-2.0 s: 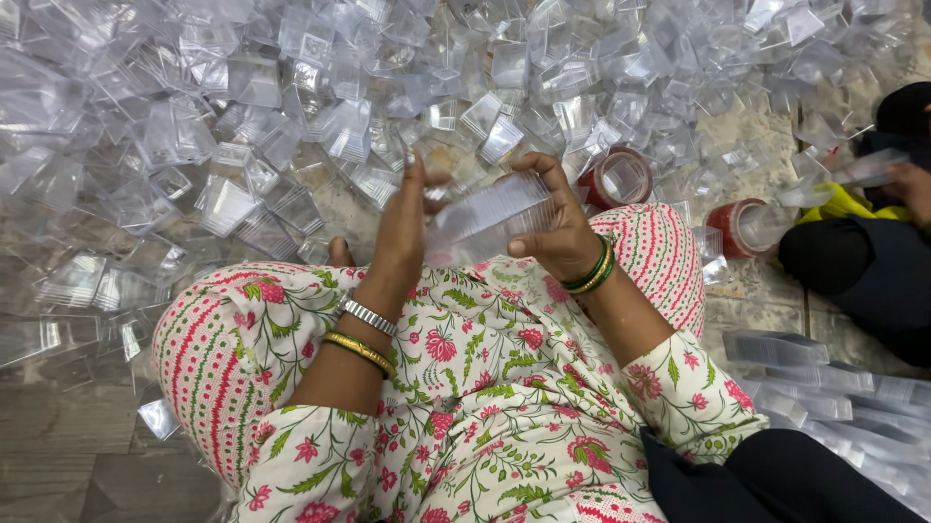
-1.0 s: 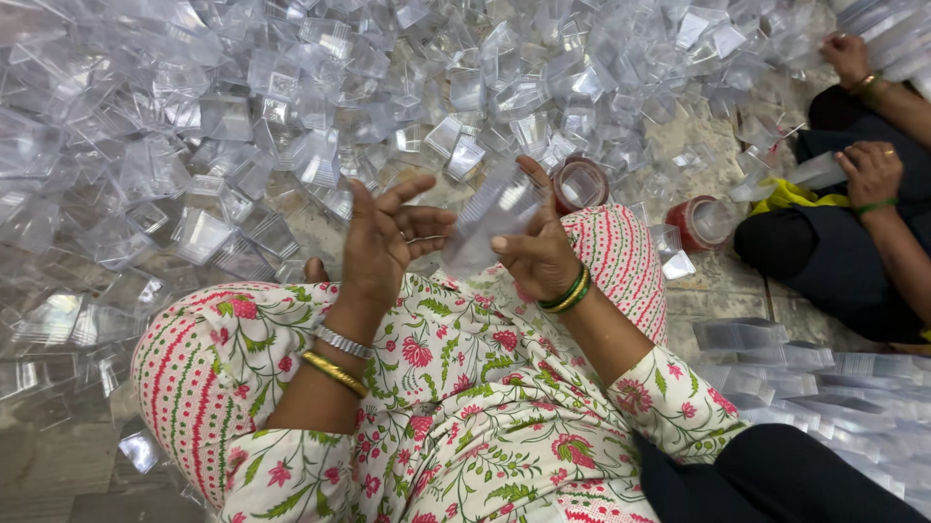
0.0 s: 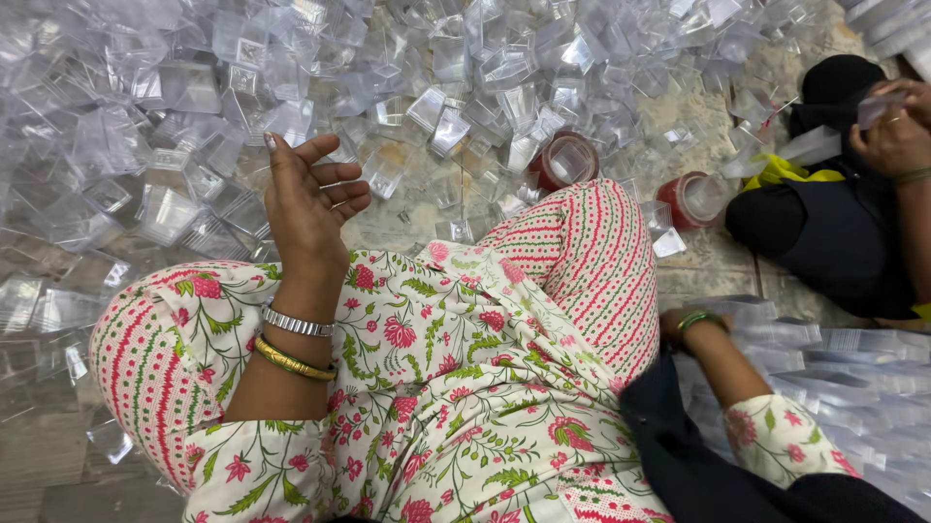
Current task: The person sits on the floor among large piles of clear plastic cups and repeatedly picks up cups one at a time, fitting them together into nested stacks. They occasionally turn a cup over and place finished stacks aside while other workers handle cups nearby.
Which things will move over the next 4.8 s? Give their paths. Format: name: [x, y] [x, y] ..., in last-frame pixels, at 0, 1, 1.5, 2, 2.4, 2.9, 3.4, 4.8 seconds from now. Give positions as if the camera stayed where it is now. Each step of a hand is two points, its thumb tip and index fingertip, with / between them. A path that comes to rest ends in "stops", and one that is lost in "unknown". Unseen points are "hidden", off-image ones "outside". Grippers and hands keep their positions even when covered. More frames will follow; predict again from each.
stack of nested clear plastic cups: hidden hidden [322, 184] [348, 176] [344, 162] [317, 154] [333, 173] [315, 155]
clear plastic cup: hidden hidden [379, 188] [366, 148] [369, 108] hidden hidden hidden
clear plastic cup: hidden hidden hidden hidden hidden [381, 193] [418, 193] hidden
left hand: [267, 143]/[334, 144] [244, 111]/[295, 115] [291, 120]/[300, 129] [335, 139]/[349, 153] [323, 116]/[343, 122] [295, 98]/[306, 109] [328, 122]/[328, 137] [293, 93]/[291, 122]
right hand: [672, 361]/[673, 320] [704, 341]/[718, 323] [389, 202]/[381, 179] [393, 165]/[376, 152] [393, 139]/[376, 120] [413, 214]/[386, 214] [428, 199]/[441, 198] [432, 205]/[393, 194]

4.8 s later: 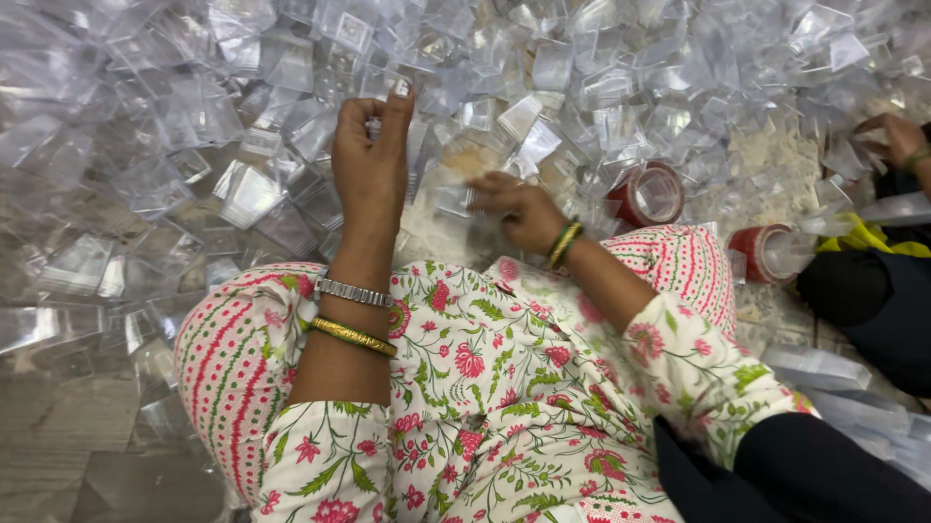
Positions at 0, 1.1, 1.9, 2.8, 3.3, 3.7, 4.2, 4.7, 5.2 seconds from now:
stack of nested clear plastic cups: [412, 160] [454, 226] [469, 224] [467, 230] [472, 224] [459, 205] [431, 178] [438, 195] [453, 211]
clear plastic cup: hidden hidden hidden hidden hidden hidden [499, 181] [498, 186] [513, 150]
left hand: [406, 92]/[392, 120] [479, 172]/[485, 185] [490, 187]/[500, 185] [484, 191]/[495, 193] [492, 180]/[495, 185] [469, 156]/[471, 163] [416, 112]/[420, 126] [443, 135]/[439, 145] [468, 165]/[458, 171]
right hand: [508, 220]/[471, 203] [551, 216]/[545, 190] [544, 218]/[526, 196] [563, 201]/[549, 194] [555, 204]/[543, 193] [568, 166]/[556, 139] [565, 169]/[551, 151] [518, 186]/[517, 170] [540, 173]/[539, 158]

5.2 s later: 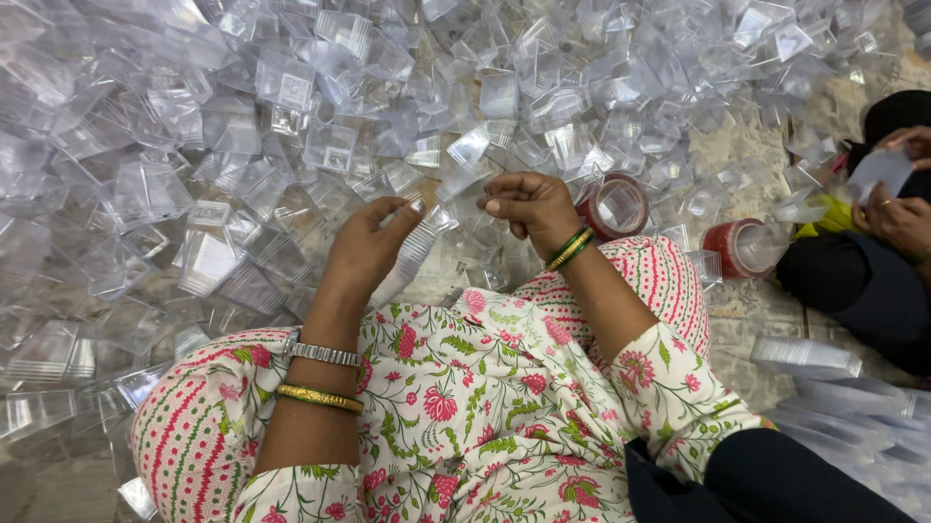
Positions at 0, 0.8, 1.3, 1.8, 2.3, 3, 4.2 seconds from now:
stack of nested clear plastic cups: [412, 253] [372, 217] [375, 210] [376, 212] [378, 215] [387, 220] [429, 257]
clear plastic cup: hidden hidden hidden [513, 178] [489, 190] hidden hidden
left hand: [418, 208]/[413, 212] [361, 164]/[346, 151] [364, 165]/[345, 153] [364, 167]/[343, 153] [369, 166]/[349, 154] [382, 172]/[360, 157] [426, 205]/[447, 192]
right hand: [493, 204]/[492, 189] [490, 247]/[480, 231] [499, 199]/[501, 182] [540, 192]/[528, 165] [506, 198]/[504, 192] [496, 233]/[493, 220] [510, 218]/[493, 195]

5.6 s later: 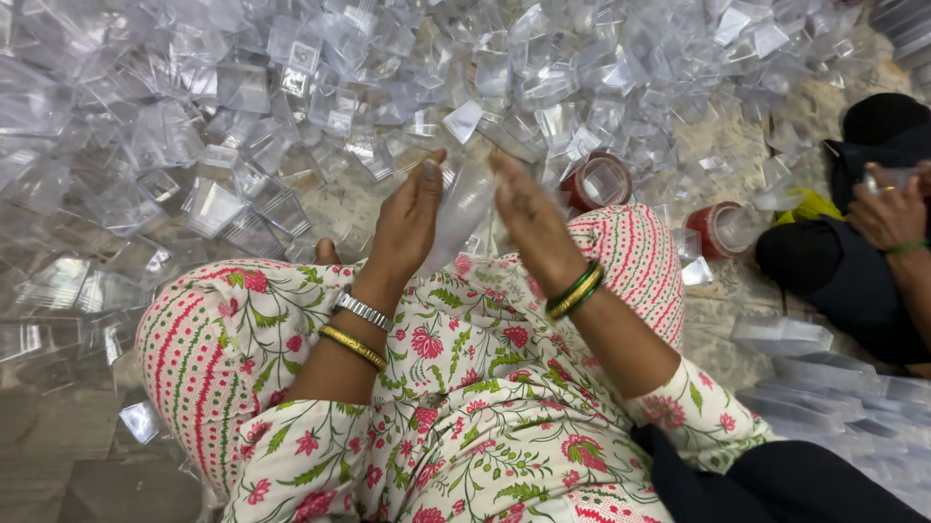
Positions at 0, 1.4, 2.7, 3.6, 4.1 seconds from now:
stack of nested clear plastic cups: [463, 211] [520, 223] [541, 214] [664, 135] [644, 133]
left hand: [436, 167]/[444, 154] [508, 256]/[491, 206] [507, 251]/[494, 235] [483, 220]/[474, 220] [481, 219]/[472, 219]
right hand: [495, 181]/[492, 146] [531, 254]/[558, 182] [538, 246]/[579, 182] [641, 150]/[710, 120] [623, 158]/[680, 124]

